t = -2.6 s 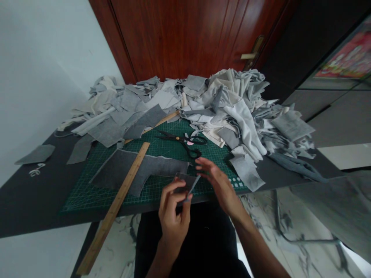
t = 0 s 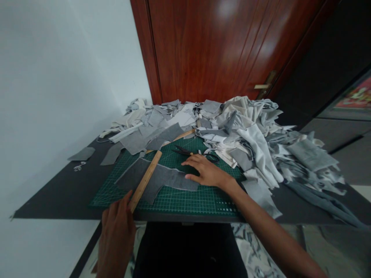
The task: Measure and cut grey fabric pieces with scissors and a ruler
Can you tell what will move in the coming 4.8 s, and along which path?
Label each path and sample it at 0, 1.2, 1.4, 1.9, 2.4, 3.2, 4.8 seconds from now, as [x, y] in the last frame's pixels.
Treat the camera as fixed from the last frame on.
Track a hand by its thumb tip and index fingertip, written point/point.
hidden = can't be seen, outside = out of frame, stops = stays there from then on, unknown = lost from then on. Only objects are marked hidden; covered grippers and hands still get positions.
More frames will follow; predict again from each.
black tailor scissors: [192, 154] [195, 155] [196, 154] [196, 155] [198, 154] [204, 148] [202, 140]
long notched grey fabric piece: [155, 178] [159, 174] [161, 173] [160, 175] [157, 178] [159, 175] [160, 147]
long wooden ruler: [137, 197] [109, 176] stops
left hand: [129, 207]/[132, 192] [115, 169]/[108, 166] [138, 171]/[131, 166] [143, 175]/[134, 171] [154, 174]/[149, 162] [174, 163]/[170, 166] [160, 139]/[164, 135]
right hand: [186, 177]/[182, 167] [205, 156]/[203, 155] [204, 158]/[203, 156] [204, 161]/[205, 159] [204, 168]/[205, 160] [210, 157]/[210, 153] [203, 156]/[207, 151]

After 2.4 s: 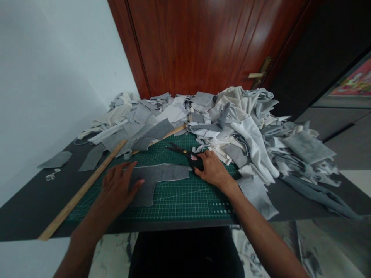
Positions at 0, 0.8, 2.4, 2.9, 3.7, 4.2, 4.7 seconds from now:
black tailor scissors: [188, 153] [196, 146] [190, 138] [188, 142] [185, 137] [171, 146] [185, 136]
long notched grey fabric piece: [146, 181] [147, 179] [147, 148] [147, 147] [148, 147] [151, 148] hidden
left hand: [140, 179]/[134, 165] [162, 165]/[158, 167] [144, 140]/[150, 134] unknown
right hand: [196, 168]/[197, 158] [202, 155]/[202, 150] [193, 155]/[199, 149] [197, 158]/[198, 157] [201, 143]/[189, 157] [186, 162]/[181, 168] [189, 152]/[186, 156]

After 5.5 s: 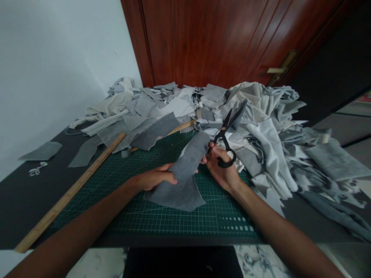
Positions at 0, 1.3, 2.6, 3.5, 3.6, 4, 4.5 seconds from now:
black tailor scissors: [223, 134] [188, 149] [188, 152] stops
right hand: [212, 147]/[210, 149] [185, 174]/[193, 170] [195, 172]/[200, 162] [193, 171]/[198, 162] [192, 172]/[198, 163] [192, 173]/[199, 164] [190, 176]/[199, 166]

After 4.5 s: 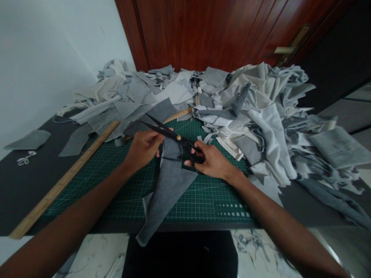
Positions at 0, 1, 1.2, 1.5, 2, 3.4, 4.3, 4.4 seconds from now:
left hand: [168, 133]/[173, 135] [169, 133]/[167, 141] [168, 133]/[167, 138] [167, 130]/[163, 138] [166, 132]/[164, 135] [168, 134]/[166, 139] [165, 133]/[167, 134] [165, 134]/[167, 134]
right hand: [185, 164]/[195, 155] [188, 160]/[194, 152] [189, 157]/[196, 149] [192, 157]/[197, 147] [192, 157]/[197, 148] [195, 156]/[197, 151] [194, 159]/[197, 150] [194, 159]/[197, 150]

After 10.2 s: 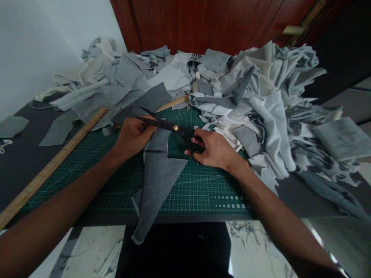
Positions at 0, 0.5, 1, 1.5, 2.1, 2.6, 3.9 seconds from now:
right hand: [187, 152]/[194, 144] [190, 150]/[196, 145] [191, 149]/[194, 144] [191, 149]/[194, 143] [194, 147]/[194, 144] [190, 149]/[195, 146] unknown

